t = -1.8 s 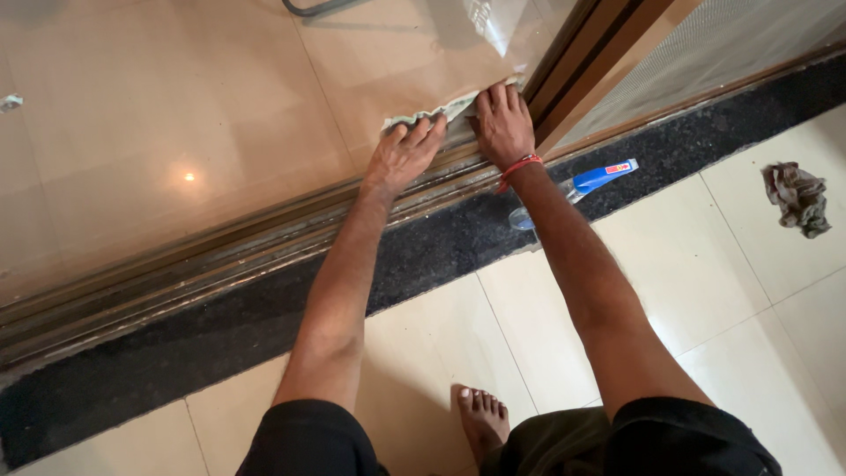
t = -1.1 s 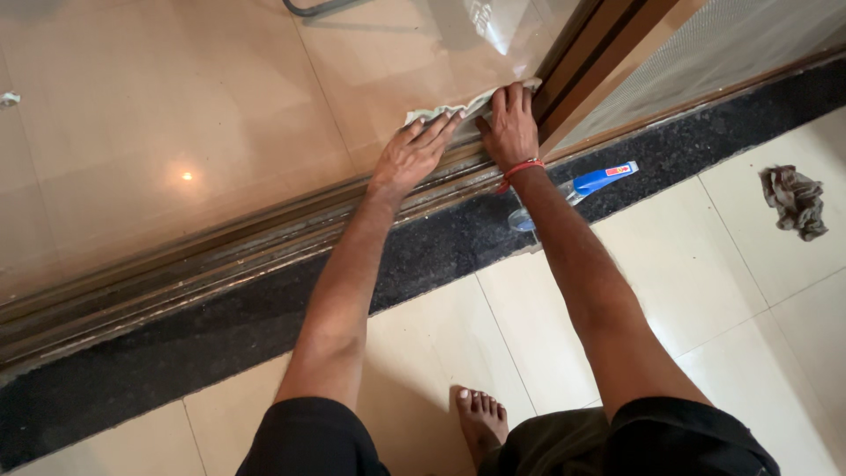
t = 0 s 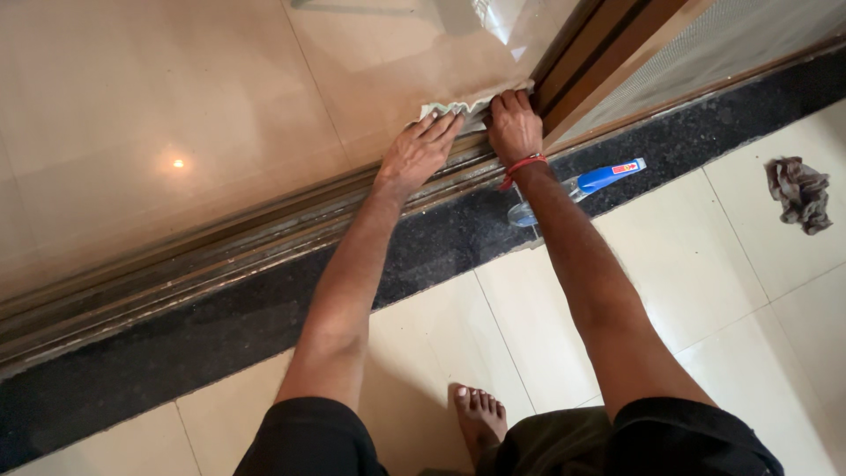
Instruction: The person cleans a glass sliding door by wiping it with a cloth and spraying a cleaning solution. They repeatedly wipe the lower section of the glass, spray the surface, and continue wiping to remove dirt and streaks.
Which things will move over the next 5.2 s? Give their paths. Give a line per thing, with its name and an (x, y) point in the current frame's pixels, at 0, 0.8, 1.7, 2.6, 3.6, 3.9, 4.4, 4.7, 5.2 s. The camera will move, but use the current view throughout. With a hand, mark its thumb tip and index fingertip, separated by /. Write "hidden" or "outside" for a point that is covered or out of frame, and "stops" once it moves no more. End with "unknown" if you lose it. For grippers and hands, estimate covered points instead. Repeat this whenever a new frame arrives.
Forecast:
pale green-white cleaning cloth: (476, 107) (469, 121) (459, 120) (449, 80) (431, 29) (426, 14) (418, 36) (417, 29) outside
left hand: (443, 144)/(454, 121) (436, 152)/(444, 132) (424, 150)/(431, 133) (411, 122)/(425, 100) (392, 79)/(403, 48) (379, 75)/(389, 38) (369, 76)/(377, 26) (386, 86)/(379, 29) (395, 60)/outside
right hand: (488, 118)/(494, 109) (483, 125)/(489, 122) (477, 124)/(481, 120) (476, 90)/(479, 71) (462, 37)/(467, 12) (460, 25)/outside (452, 47)/outside (447, 51)/outside (425, 28)/outside

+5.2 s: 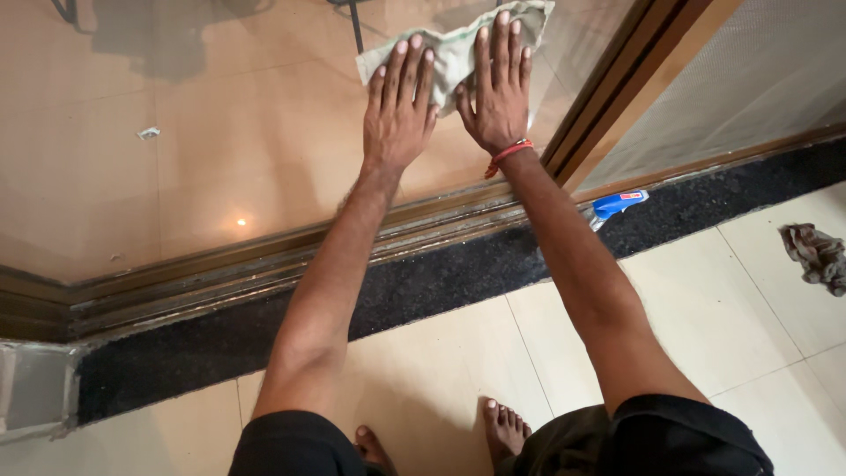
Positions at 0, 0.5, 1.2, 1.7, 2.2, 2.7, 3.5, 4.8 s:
pale green-white cleaning cloth: (453, 59) (440, 50) (384, 33) (340, 14) (316, 7) (330, 2) outside outside
left hand: (438, 104)/(426, 50) (422, 100)/(412, 52) (378, 81)/(356, 34) (348, 54)/(307, 0) (330, 50)/(289, 1) (343, 50)/(314, 5) outside outside
right hand: (462, 82)/(485, 30) (439, 70)/(467, 19) (394, 65)/(407, 10) (354, 32)/outside (343, 37)/outside (358, 40)/outside outside outside

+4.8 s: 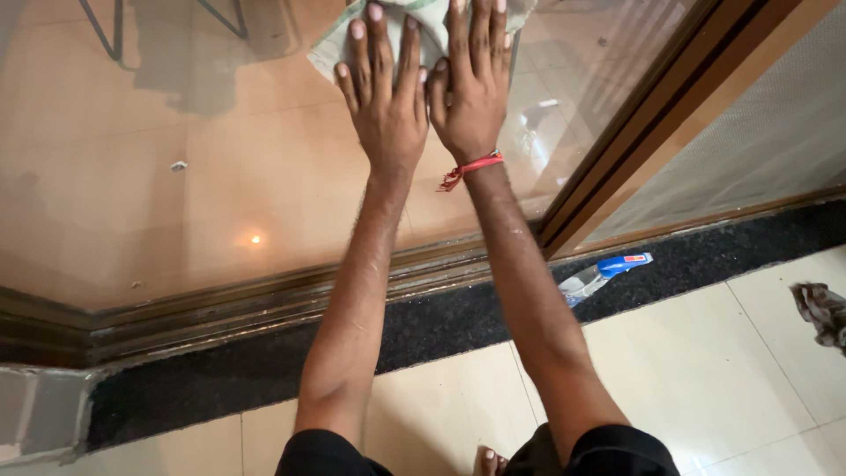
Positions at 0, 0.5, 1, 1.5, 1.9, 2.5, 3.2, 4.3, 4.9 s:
pale green-white cleaning cloth: (426, 29) (465, 43) (484, 41) (507, 55) (515, 65) (526, 68) (531, 75) (532, 72) (532, 93)
left hand: (419, 69)/(408, 25) (451, 79)/(445, 38) (475, 78)/(471, 36) (485, 85)/(491, 50) (493, 93)/(503, 56) (485, 93)/(513, 62) (493, 97)/(514, 64) (493, 98)/(517, 66) (492, 120)/(524, 90)
right hand: (446, 63)/(460, 3) (476, 77)/(500, 21) (494, 77)/(527, 19) (514, 87)/(557, 33) (520, 97)/(560, 47) (536, 85)/(574, 47) (591, 60)/(606, 43) (535, 88)/(585, 54) (535, 112)/(576, 74)

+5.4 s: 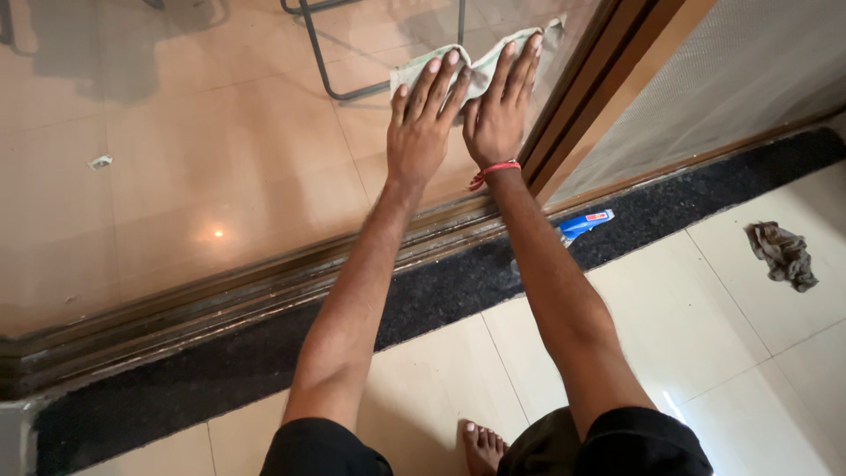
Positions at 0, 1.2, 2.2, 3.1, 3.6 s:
pale green-white cleaning cloth: (477, 73) (477, 100) (483, 120) (486, 129) (488, 129)
left hand: (443, 105)/(468, 69) (459, 131)/(471, 100) (461, 149)/(478, 121) (460, 157)/(478, 131) (461, 159)/(476, 131)
right hand: (479, 90)/(516, 46) (477, 111)/(508, 75) (479, 127)/(507, 99) (479, 138)/(509, 109) (479, 141)/(512, 111)

